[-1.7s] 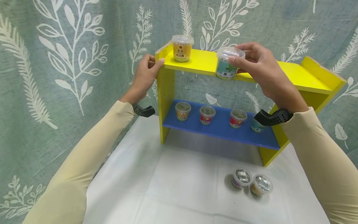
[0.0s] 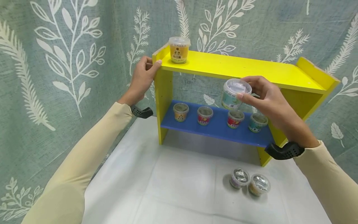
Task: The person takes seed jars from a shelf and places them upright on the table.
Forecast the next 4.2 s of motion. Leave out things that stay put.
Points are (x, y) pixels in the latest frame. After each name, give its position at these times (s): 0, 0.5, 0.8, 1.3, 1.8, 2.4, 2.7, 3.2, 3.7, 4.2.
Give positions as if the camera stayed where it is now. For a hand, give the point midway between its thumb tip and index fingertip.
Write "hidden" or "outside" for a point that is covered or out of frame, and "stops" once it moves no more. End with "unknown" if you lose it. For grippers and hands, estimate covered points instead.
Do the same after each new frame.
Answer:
green-label seed jar: (234, 94) (234, 107) (232, 116) (230, 124) (231, 136) (229, 147) (227, 151) (225, 160) (225, 167) (225, 175)
right hand: (232, 89) (231, 101) (229, 110) (227, 119) (227, 132) (225, 143) (223, 149) (221, 155) (221, 163) (219, 171)

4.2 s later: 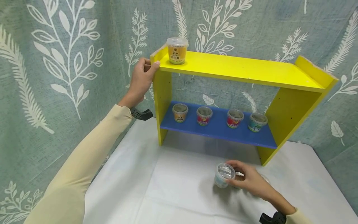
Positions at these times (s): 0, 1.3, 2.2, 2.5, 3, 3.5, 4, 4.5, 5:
right hand: (218, 171) (217, 176) (217, 177) (216, 176) (216, 175) (221, 162) (220, 150) (214, 133) (205, 103)

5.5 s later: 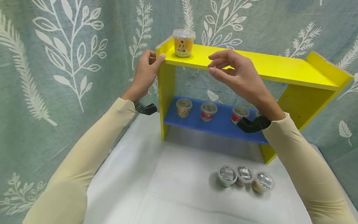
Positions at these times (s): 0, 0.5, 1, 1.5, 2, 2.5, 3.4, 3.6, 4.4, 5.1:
yellow-label seed jar: (183, 43) (183, 43) (183, 43) (183, 43) (184, 44) (183, 42) (194, 59) (195, 64) (201, 91) (208, 112)
right hand: (203, 67) (193, 48) (186, 36) (176, 39) (178, 35) (178, 34) (190, 53) (192, 57) (197, 85) (205, 105)

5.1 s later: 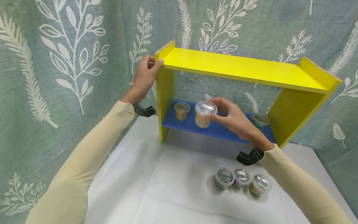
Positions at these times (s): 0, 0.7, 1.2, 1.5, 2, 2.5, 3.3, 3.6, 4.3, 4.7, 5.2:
yellow-label seed jar: (205, 114) (208, 128) (210, 138) (212, 143) (212, 150) (211, 157) (208, 167) (207, 169) stops
right hand: (201, 108) (205, 125) (207, 135) (208, 142) (208, 148) (206, 154) (202, 163) (202, 165) (203, 167) (206, 162) (224, 146)

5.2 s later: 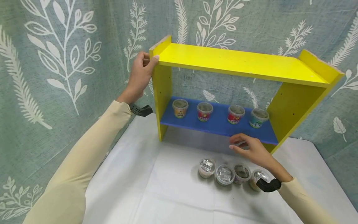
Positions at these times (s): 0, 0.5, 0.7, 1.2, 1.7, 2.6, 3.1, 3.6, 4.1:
teal-label seed jar: (258, 118) (258, 118) (258, 118) (258, 118) (258, 117) (257, 118) (258, 119) (259, 122) (258, 125)
right hand: (223, 144) (242, 126) (247, 121) (253, 113) (252, 110) (251, 115) (253, 115) (255, 118) (252, 123)

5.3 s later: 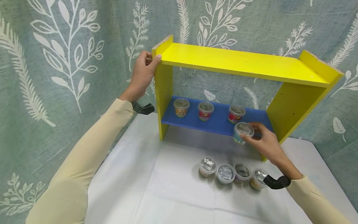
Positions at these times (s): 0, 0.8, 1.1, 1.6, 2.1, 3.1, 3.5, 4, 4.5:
teal-label seed jar: (243, 133) (230, 134) (225, 136) (217, 138) (210, 141) (196, 149) (192, 154) (191, 158) (191, 163)
right hand: (238, 129) (224, 131) (219, 132) (212, 135) (204, 138) (190, 147) (186, 152) (186, 155) (184, 160)

